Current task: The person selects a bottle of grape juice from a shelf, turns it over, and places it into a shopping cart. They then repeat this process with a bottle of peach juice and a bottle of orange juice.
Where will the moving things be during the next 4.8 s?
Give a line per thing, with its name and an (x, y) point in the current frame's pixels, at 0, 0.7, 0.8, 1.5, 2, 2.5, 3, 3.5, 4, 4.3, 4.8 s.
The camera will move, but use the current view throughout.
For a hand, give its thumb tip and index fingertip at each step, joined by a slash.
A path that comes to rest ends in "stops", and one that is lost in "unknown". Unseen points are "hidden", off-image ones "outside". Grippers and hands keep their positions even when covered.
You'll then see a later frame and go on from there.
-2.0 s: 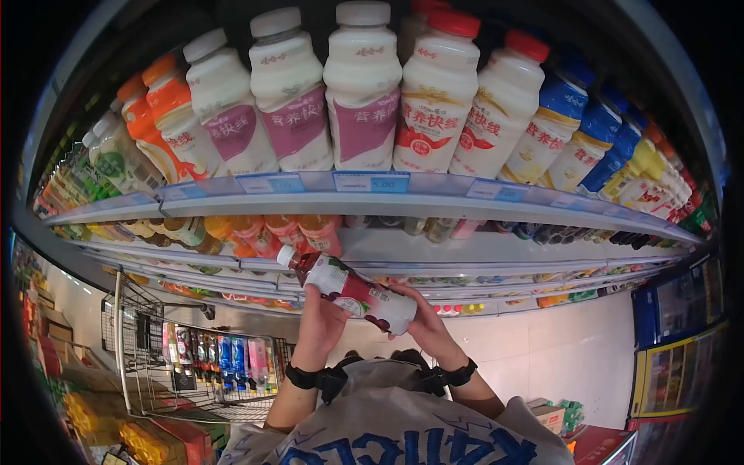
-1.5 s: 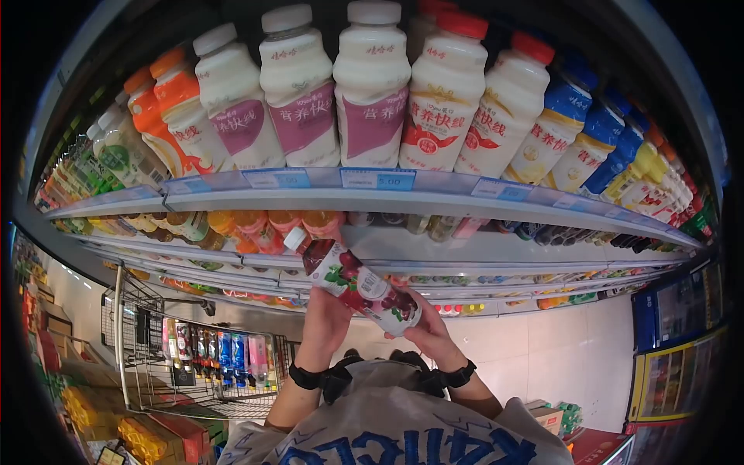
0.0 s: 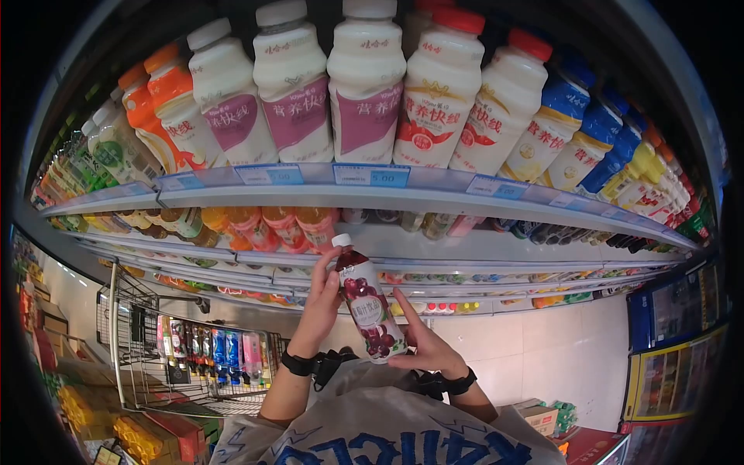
grape juice bottle with white and purple label: (366, 302) (399, 305) (402, 310) (324, 367) (246, 431) (206, 416) (181, 359) (185, 347) stops
left hand: (335, 273)/(338, 251) (353, 289)/(382, 292) (357, 294)/(384, 295) (270, 367)/(272, 345) (203, 434)/(213, 431) (193, 441)/(196, 436) (179, 384)/(182, 383) (180, 367)/(186, 364) (180, 363)/(186, 360) (186, 369)/(196, 368) (211, 399)/(217, 397)
right hand: (391, 363)/(397, 294) (451, 359)/(417, 284) (457, 356)/(419, 288) (372, 390)/(351, 356) (271, 438)/(265, 422) (206, 397)/(207, 395) (177, 351)/(180, 354) (179, 342)/(187, 346) (179, 335)/(190, 340) (185, 346)/(196, 351) (224, 384)/(232, 388)

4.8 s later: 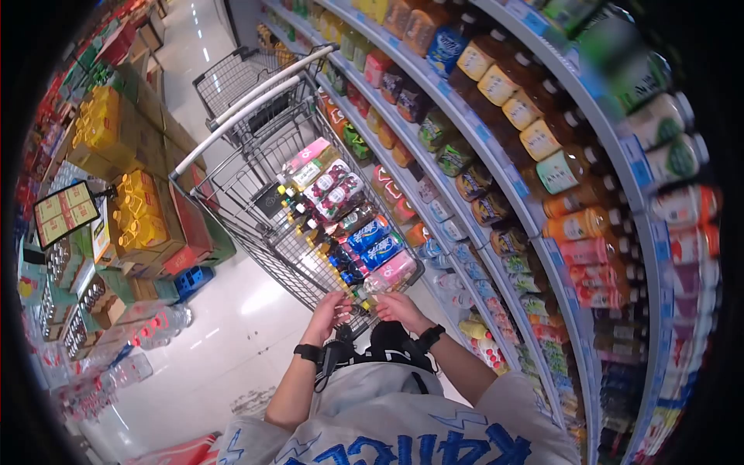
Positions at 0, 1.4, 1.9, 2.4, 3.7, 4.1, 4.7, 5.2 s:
peach juice bottle with pink label: (604, 299) (604, 299) (604, 299) (608, 301) (598, 326) stops
left hand: (340, 292)/(345, 293) (566, 358)/(563, 353) (609, 327)/(615, 310) (621, 323)/(628, 297) (615, 323)/(610, 304) (615, 326)/(612, 305) (614, 320)/(611, 306) (609, 309)/(606, 307)
right hand: (380, 296)/(377, 302) (529, 381)/(521, 378) (571, 345)/(569, 340) (597, 303)/(612, 298) (604, 366)/(609, 348) (601, 372)/(600, 349) (601, 363)/(591, 344) (603, 372)/(605, 348)

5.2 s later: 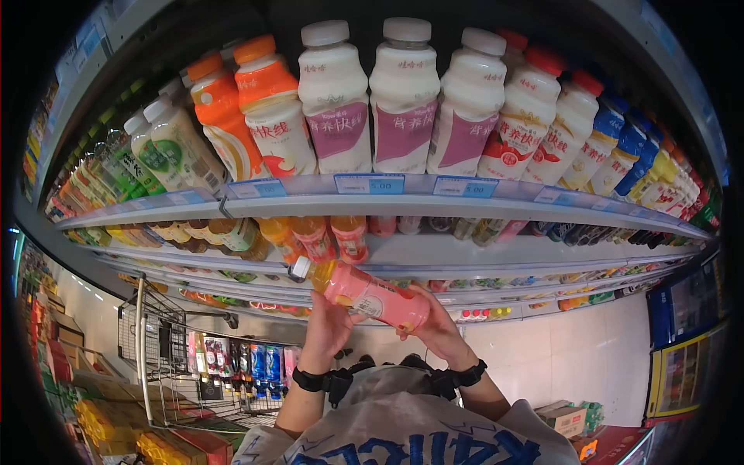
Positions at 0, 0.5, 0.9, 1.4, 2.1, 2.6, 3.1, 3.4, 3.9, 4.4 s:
peach juice bottle with pink label: (365, 295) (378, 294) (375, 308) (368, 293) (359, 291) (366, 292) (357, 306) (389, 322) (378, 315) (375, 319)
left hand: (311, 290)/(345, 270) (326, 290)/(353, 268) (308, 301)/(346, 272) (317, 285)/(347, 265) (308, 288)/(339, 266) (317, 279)/(346, 260) (305, 284)/(347, 263) (370, 327)/(378, 283) (362, 297)/(367, 272) (345, 284)/(371, 285)
right hand: (421, 319)/(412, 287) (432, 327)/(416, 292) (449, 314)/(402, 309) (426, 310)/(411, 288) (405, 330)/(400, 291) (390, 347)/(392, 300) (380, 355)/(369, 314) (383, 346)/(377, 305) (381, 364)/(373, 318) (398, 350)/(378, 296)

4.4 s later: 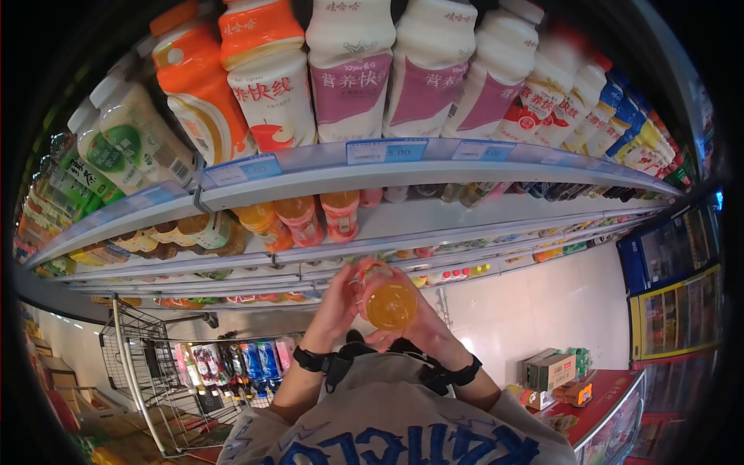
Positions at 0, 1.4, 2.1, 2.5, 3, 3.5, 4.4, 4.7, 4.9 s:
peach juice bottle with pink label: (387, 299) (376, 377) (264, 426) (240, 395) (230, 370) stops
left hand: (347, 267)/(373, 262) (337, 410)/(330, 399) (256, 463)/(250, 456) (242, 427)/(242, 423) (231, 397)/(234, 393) (231, 394)/(238, 393) (284, 444)/(289, 439) (301, 434)/(305, 428) (330, 417)/(334, 409)
right hand: (439, 332)/(392, 275) (409, 365)/(398, 357) (267, 421)/(264, 421) (234, 396)/(235, 393) (221, 370)/(229, 369) (221, 366)/(230, 367) (304, 423)/(310, 423) (333, 409)/(336, 407) (362, 395)/(361, 394)

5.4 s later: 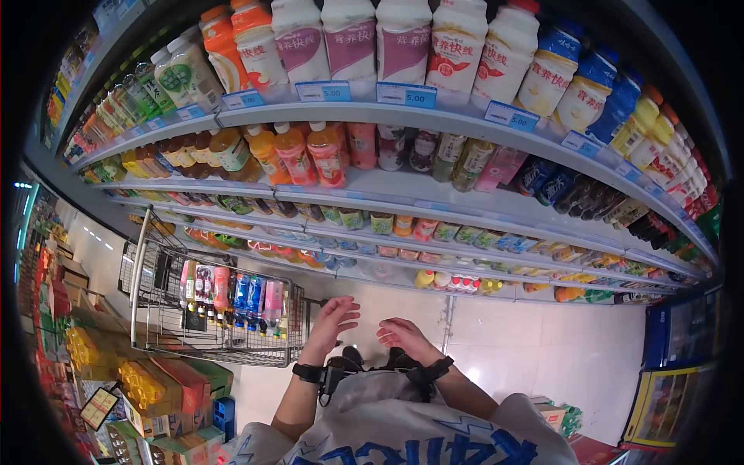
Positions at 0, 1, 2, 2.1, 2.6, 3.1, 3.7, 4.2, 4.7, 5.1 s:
peach juice bottle with pink label: (327, 155) (326, 160) (327, 196) (321, 199) (325, 195) (309, 196) (308, 194) (314, 186) (309, 195) (301, 195)
left hand: (346, 303)/(352, 300) (310, 183)/(303, 161) (324, 204)/(309, 175) (322, 206)/(309, 181) (307, 201)/(311, 185) (294, 197)/(306, 191) (298, 199)/(308, 189) (303, 198)/(304, 180) (297, 205)/(302, 183) (288, 196)/(298, 189)
right hand: (385, 325)/(381, 327) (326, 178)/(343, 160) (326, 208)/(334, 175) (349, 208)/(353, 191) (369, 215)/(356, 199) (360, 210)/(330, 212) (341, 219)/(339, 200) (335, 229)/(343, 199) (347, 219)/(329, 209) (334, 220)/(333, 203)

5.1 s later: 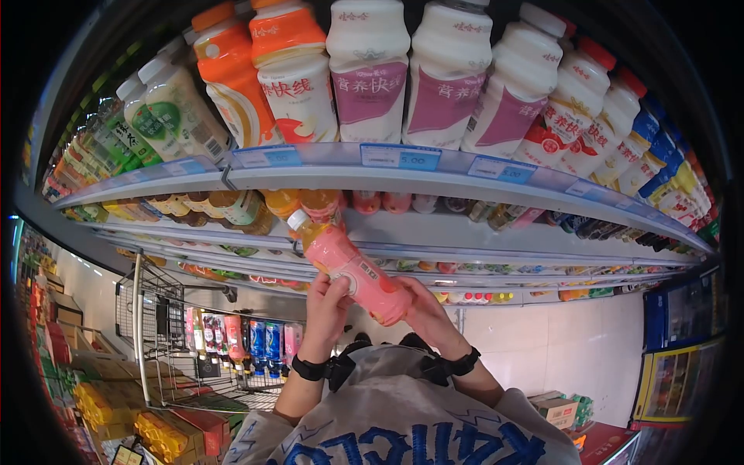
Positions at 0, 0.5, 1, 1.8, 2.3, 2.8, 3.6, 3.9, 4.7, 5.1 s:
peach juice bottle with pink label: (351, 270) (364, 256) (362, 265) (368, 270) (396, 302) (374, 287) (385, 299) (411, 314) (332, 401) (270, 420)
left hand: (340, 278)/(344, 262) (350, 275)/(349, 249) (353, 286)/(353, 258) (376, 294)/(363, 262) (407, 328)/(393, 284) (378, 284)/(358, 232) (353, 283)/(372, 275) (367, 301)/(373, 285) (280, 406)/(290, 395) (251, 436)/(256, 432)
right hand: (405, 306)/(391, 278) (400, 316)/(393, 275) (415, 298)/(381, 286) (388, 323)/(388, 280) (391, 326)/(388, 287) (390, 337)/(385, 290) (416, 331)/(401, 277) (449, 334)/(434, 300) (373, 408)/(355, 381) (278, 407)/(276, 391)

